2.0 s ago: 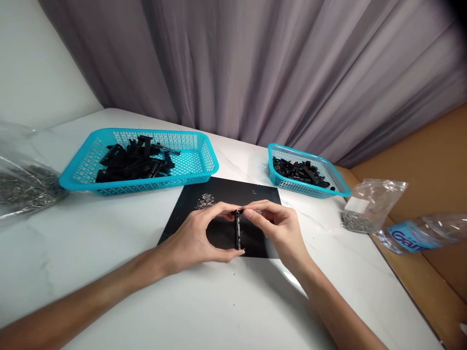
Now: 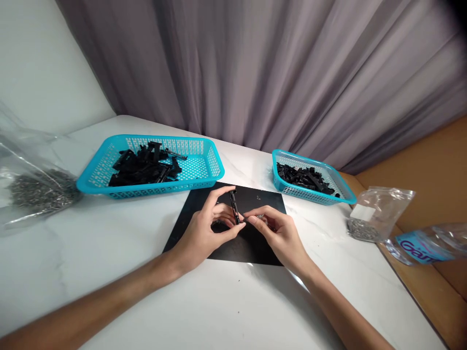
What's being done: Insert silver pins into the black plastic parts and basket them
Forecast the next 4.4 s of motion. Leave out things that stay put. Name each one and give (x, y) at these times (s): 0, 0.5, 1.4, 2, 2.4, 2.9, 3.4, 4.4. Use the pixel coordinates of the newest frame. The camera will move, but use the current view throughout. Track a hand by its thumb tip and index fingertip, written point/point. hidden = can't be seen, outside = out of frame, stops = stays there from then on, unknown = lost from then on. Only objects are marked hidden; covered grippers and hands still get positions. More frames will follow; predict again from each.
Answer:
black plastic part: (234, 206) (237, 213) (233, 205) (248, 231) (250, 231) (251, 231) (253, 232) (253, 240)
left hand: (245, 224)/(235, 190) (238, 229)/(238, 193) (246, 222)/(231, 192) (251, 249)/(254, 215) (251, 248)/(256, 213) (251, 248)/(258, 212) (258, 257)/(260, 211) (257, 262)/(261, 221)
right hand: (250, 217)/(245, 218) (249, 221)/(253, 211) (256, 220)/(252, 223) (262, 217)/(255, 219) (262, 220)/(254, 219) (267, 223)/(257, 218) (267, 229)/(257, 214) (260, 224)/(265, 221)

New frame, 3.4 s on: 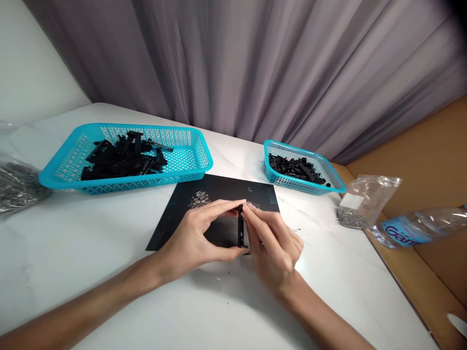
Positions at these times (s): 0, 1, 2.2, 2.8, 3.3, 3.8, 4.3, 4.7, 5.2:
black plastic part: (241, 226) (242, 233) (237, 238) (235, 236) (236, 238) (232, 241) (235, 237) hidden hidden
left hand: (246, 251)/(248, 204) (245, 256)/(249, 214) (238, 258)/(246, 221) (240, 261)/(243, 222) (238, 262)/(243, 226) (237, 265)/(239, 230) (237, 264)/(240, 223) (221, 214)/(222, 185) (113, 138)/(114, 151)
right hand: (255, 222)/(243, 207) (247, 218)/(253, 214) (241, 220)/(244, 217) (254, 222)/(258, 223) (250, 226)/(241, 223) (250, 226)/(234, 231) (243, 226)/(251, 227) (283, 178)/(282, 181) (255, 189)/(249, 186)

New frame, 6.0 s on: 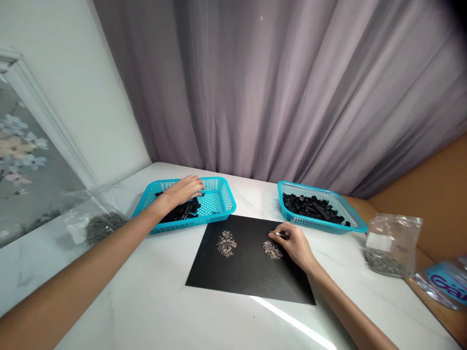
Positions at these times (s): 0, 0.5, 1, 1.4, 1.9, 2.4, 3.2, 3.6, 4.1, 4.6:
black plastic part: hidden (217, 182) (234, 225) (237, 232) (236, 230) (240, 232) (242, 231) (245, 239) (247, 238) (242, 236)
left hand: (204, 193)/(204, 192) (223, 187)/(220, 184) (246, 226)/(238, 235) (252, 235)/(244, 242) (250, 231)/(240, 240) (252, 234)/(243, 242) (254, 233)/(249, 243) (246, 220)/(252, 234) (270, 247)/(254, 240) (264, 240)/(249, 241)
right hand: (271, 232)/(274, 238) (277, 224)/(272, 224) (274, 228)/(270, 230) (267, 228)/(263, 229) (264, 230)/(263, 232) (265, 232)/(258, 233) (266, 232)/(259, 230) (268, 238)/(264, 238) (265, 235)/(262, 232) (268, 235)/(260, 229)

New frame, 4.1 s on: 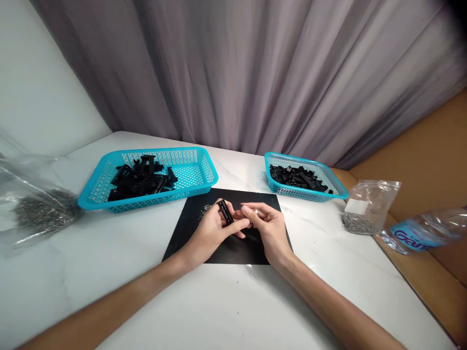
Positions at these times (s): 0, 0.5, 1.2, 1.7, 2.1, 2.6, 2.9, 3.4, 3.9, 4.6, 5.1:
black plastic part: (225, 213) (219, 211) (214, 211) (220, 221) (215, 286) (222, 282) (222, 224) (233, 228) (233, 216) (239, 229) (240, 230)
left hand: (250, 220)/(232, 214) (243, 213)/(226, 216) (239, 213)/(218, 221) (222, 197)/(221, 213) (235, 211)/(229, 215) (236, 260)/(227, 265) (230, 212)/(234, 217) (235, 215)/(237, 210) (240, 220)/(241, 207) (244, 254)/(244, 214) (245, 259)/(247, 211)
right hand: (244, 208)/(242, 206) (248, 208)/(239, 203) (245, 217)/(243, 217) (249, 215)/(251, 222) (226, 246)/(221, 247) (247, 223)/(248, 227) (247, 219)/(250, 226) (239, 224)/(241, 229) (251, 215)/(251, 221) (253, 219)/(252, 221) (253, 219)/(248, 222)

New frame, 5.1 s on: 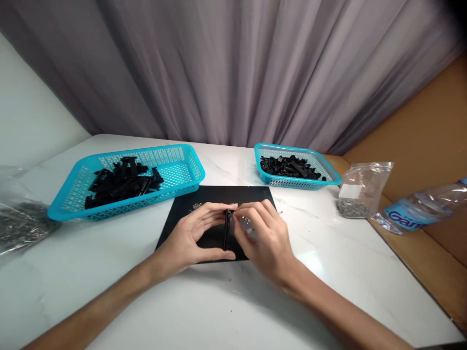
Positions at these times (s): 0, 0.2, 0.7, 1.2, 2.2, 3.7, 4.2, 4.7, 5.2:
left hand: (234, 260)/(234, 209) (232, 259)/(233, 210) (233, 258)/(233, 209) (236, 252)/(239, 213) (233, 272)/(236, 212) (235, 262)/(237, 217) (237, 264)/(240, 218) (233, 262)/(237, 216) (235, 258)/(239, 217)
right hand: (240, 217)/(235, 221) (240, 218)/(234, 221) (242, 217)/(236, 222) (247, 219)/(242, 233) (240, 212)/(239, 218) (244, 223)/(238, 220) (242, 225)/(236, 222) (245, 215)/(243, 215) (242, 229)/(230, 223)

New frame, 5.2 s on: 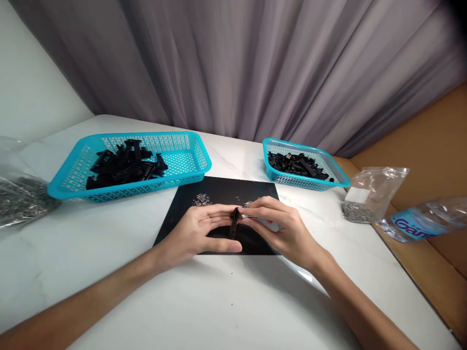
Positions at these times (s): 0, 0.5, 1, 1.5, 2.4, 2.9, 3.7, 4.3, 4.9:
black plastic part: (234, 224) (233, 221) (232, 219) (221, 204) (216, 199) (218, 199) (229, 206) (240, 225) (238, 226)
left hand: (239, 251)/(244, 210) (237, 250)/(243, 207) (237, 247)/(242, 207) (238, 220)/(223, 187) (234, 213)/(218, 184) (235, 209)/(220, 184) (239, 224)/(233, 194) (245, 253)/(243, 204) (245, 256)/(242, 202)
right hand: (248, 222)/(235, 215) (253, 213)/(238, 200) (253, 212)/(248, 211) (247, 219)/(240, 217) (249, 216)/(240, 214) (239, 216)/(237, 220) (256, 204)/(252, 208) (253, 208)/(246, 212) (253, 210)/(247, 213)

